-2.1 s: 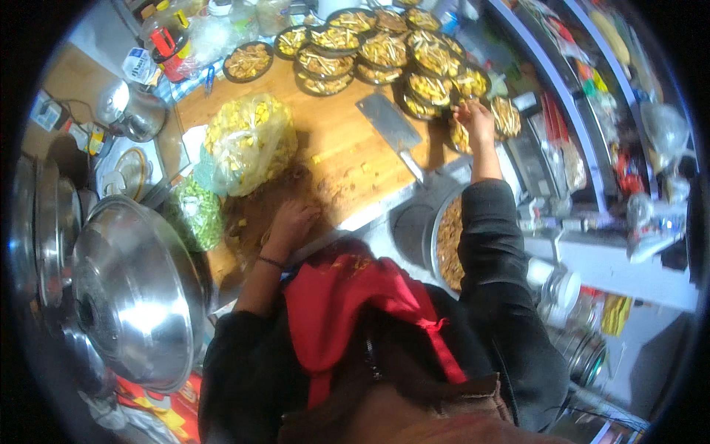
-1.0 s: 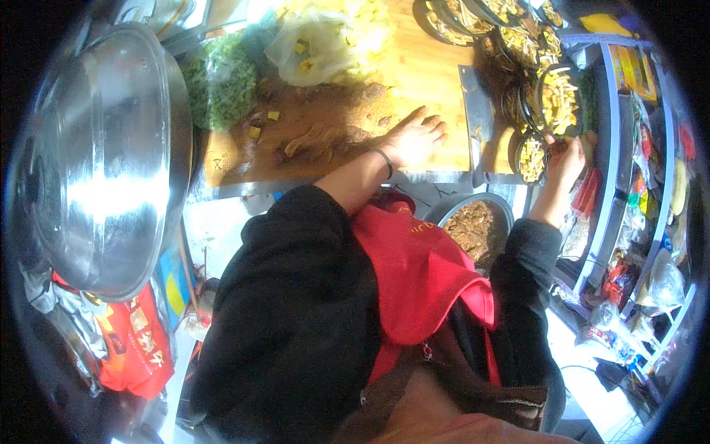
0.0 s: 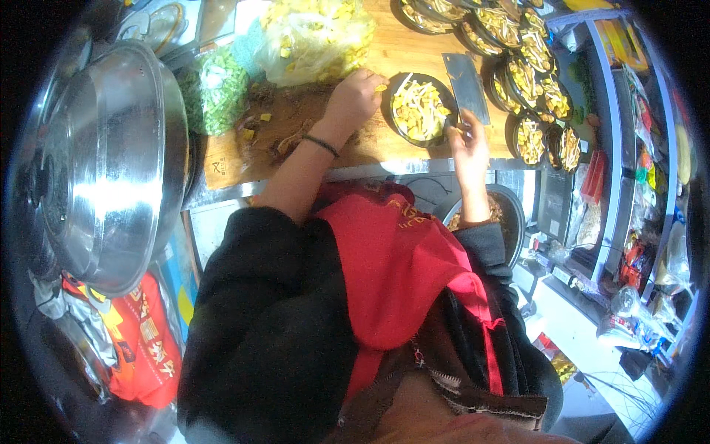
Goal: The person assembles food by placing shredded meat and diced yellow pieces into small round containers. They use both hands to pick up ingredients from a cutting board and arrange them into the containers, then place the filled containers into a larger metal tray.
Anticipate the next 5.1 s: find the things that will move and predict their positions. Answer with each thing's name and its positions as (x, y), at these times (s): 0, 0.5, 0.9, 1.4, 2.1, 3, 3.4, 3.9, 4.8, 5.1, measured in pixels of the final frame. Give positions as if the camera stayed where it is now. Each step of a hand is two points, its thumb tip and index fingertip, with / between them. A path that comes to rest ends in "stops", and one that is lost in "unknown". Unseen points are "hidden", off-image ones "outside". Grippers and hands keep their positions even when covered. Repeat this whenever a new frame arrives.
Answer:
small black round dish of yellow pieces and pale strips: (420, 109) (421, 110) (420, 109) (420, 109) (420, 111) (415, 89) stops
handful of diced yellow pieces: hidden hidden hidden hidden hidden hidden (284, 48) (271, 57) (438, 72) (399, 68)
left hand: (377, 94)/(385, 83) (397, 107)/(408, 98) (408, 132)/(419, 126) (410, 120)/(417, 114) (307, 51)/(309, 45) (335, 52)/(335, 42) (283, 54)/(284, 42) (285, 33)/(281, 18) (448, 83)/(447, 66) (402, 75)/(409, 58)
right hand: (450, 132)/(461, 113) (434, 132)/(437, 115) (445, 120)/(452, 105) (439, 130)/(447, 113) (453, 137)/(454, 131) (420, 118)/(417, 116) (419, 119)/(416, 118) (423, 120)/(420, 117) (450, 123)/(454, 117) (445, 113)/(453, 101)

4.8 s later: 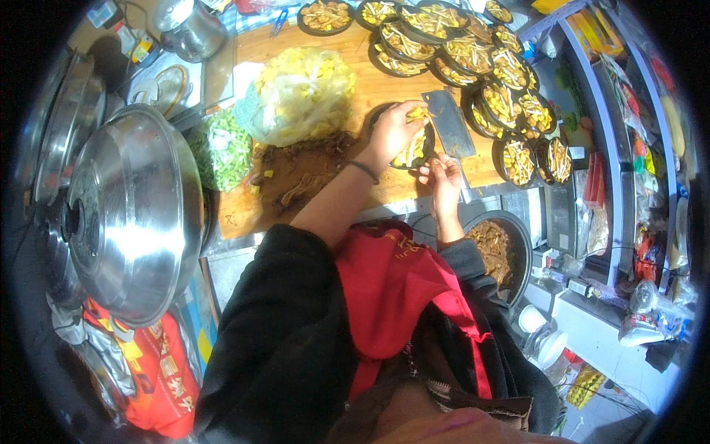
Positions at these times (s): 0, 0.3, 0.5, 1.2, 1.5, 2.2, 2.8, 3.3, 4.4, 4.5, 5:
handful of diced yellow pieces: (416, 114) (380, 117) (384, 129) (416, 144) (403, 138) (386, 131) (394, 136) (396, 127) (393, 127) (396, 130) hidden
left hand: (426, 123)/(423, 107) (384, 123)/(388, 105) (388, 140)/(397, 123) (416, 149)/(426, 135) (405, 149)/(413, 139) (388, 144)/(394, 137) (395, 151)/(394, 145) (396, 140)/(394, 129) (385, 131)/(384, 123) (387, 132)/(387, 125) (326, 129)/(333, 124)
right hand: (434, 161)/(438, 155) (429, 153)/(436, 139) (427, 151)/(430, 135) (415, 146)/(420, 137) (431, 143)/(438, 134) (437, 148)/(441, 143) (412, 149)/(414, 133) (413, 143)/(415, 138) (408, 121)/(407, 111) (409, 123)/(408, 112) (427, 156)/(425, 142)

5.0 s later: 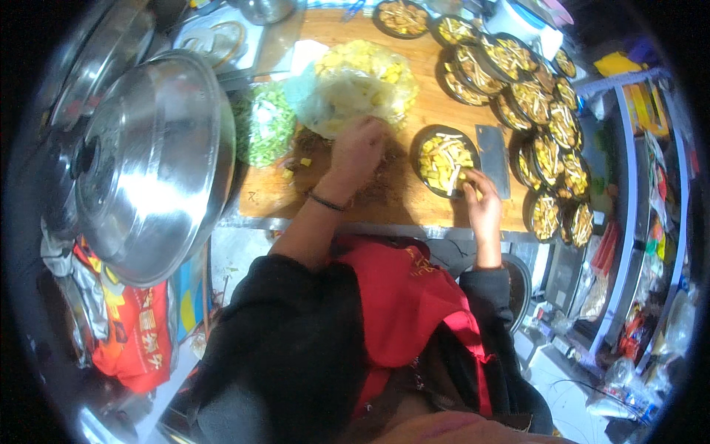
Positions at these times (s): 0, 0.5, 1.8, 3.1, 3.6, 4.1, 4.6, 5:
handful of diced yellow pieces: hidden hidden (440, 156) (453, 164) (446, 177) (446, 160) (434, 159) (442, 148)
left hand: (380, 135)/(388, 132) (369, 110)/(363, 104) (443, 159)/(450, 149) (447, 183)/(449, 174) (443, 196)/(444, 185) (440, 185)/(446, 174) (428, 178)/(429, 171) (439, 149)/(444, 142)
right hand: (467, 188)/(468, 175) (474, 194)/(476, 181) (456, 191)/(464, 174) (458, 184)/(463, 177) (457, 190)/(460, 185) (466, 166)/(468, 155) (468, 148)/(470, 139) (460, 166)/(465, 157)

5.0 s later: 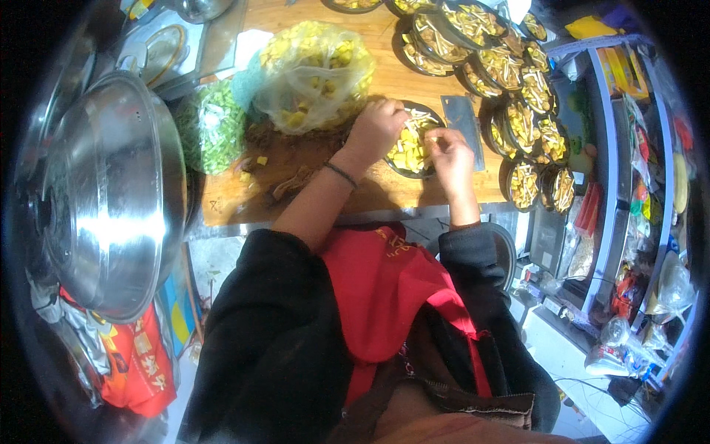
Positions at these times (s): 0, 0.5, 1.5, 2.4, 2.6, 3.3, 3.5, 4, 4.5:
handful of diced yellow pieces: (406, 125) (412, 129) (415, 141) hidden hidden hidden hidden hidden hidden
left hand: (403, 127)/(407, 119) (404, 131)/(409, 129) (402, 146)/(407, 125) (406, 167)/(412, 150) (393, 155)/(402, 141) (303, 177)/(298, 167) (313, 176)/(309, 167) (316, 151)/(326, 153) (310, 186)/(309, 175)
right hand: (428, 142)/(432, 132) (438, 145)/(437, 134) (430, 160)/(437, 139) (433, 156)/(435, 142) (433, 151)/(431, 138) (424, 170)/(409, 171) (391, 181)/(382, 181) (331, 176)/(328, 168) (339, 177)/(336, 171)

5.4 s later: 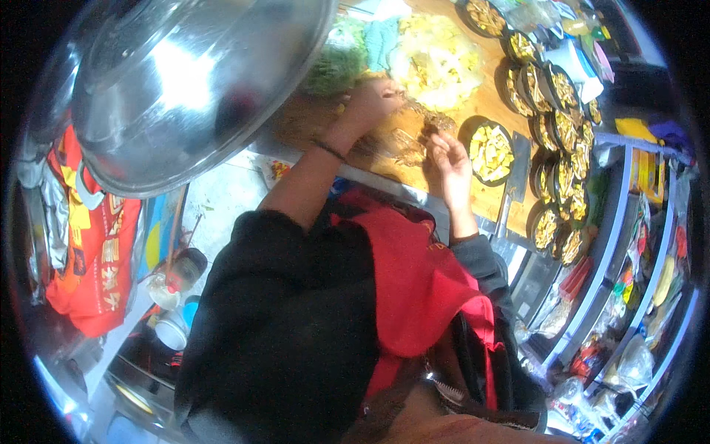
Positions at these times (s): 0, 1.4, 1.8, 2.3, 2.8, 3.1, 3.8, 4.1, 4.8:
left hand: (398, 102)/(398, 99) (414, 136)/(414, 134) (419, 108)/(423, 96) (425, 90)/(433, 73) (393, 106)/(391, 100) (402, 100)/(397, 94) (434, 129)/(440, 120) (432, 118)/(435, 110) (435, 136)/(440, 127)
right hand: (434, 148)/(438, 131) (442, 158)/(439, 145) (451, 142)/(456, 122) (442, 133)/(447, 125) (440, 139)/(442, 138) (443, 142)/(452, 128) (442, 126)/(439, 126) (448, 129)/(445, 130) (450, 123)/(454, 112)

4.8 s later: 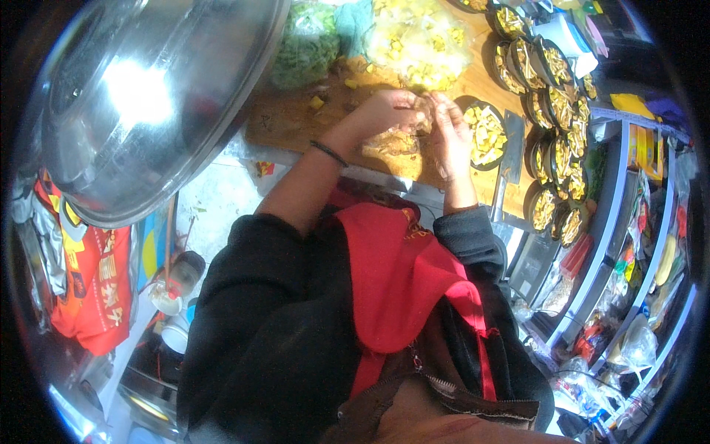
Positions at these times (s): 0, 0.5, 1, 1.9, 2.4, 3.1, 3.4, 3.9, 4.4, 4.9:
piece of brown cooked meat: (423, 110) (418, 106) (410, 97) (410, 91) (457, 118) (480, 140) (495, 127) (508, 161) (509, 171) (506, 168)
left hand: (419, 122)/(424, 111) (416, 107)/(415, 104) (417, 104)/(417, 90) (407, 92)/(412, 81) (455, 117)/(457, 108) (473, 137)/(470, 131) (489, 120)/(488, 114) (487, 136)/(486, 129) (490, 122)/(486, 113) (496, 113)/(495, 110)
right hand: (434, 108)/(439, 95) (427, 123)/(428, 113) (414, 124)/(411, 118) (428, 110)/(441, 88) (463, 132)/(463, 123) (483, 141)/(485, 138) (496, 131)/(499, 130) (513, 164)/(517, 161) (513, 171)/(517, 168) (510, 170)/(514, 167)

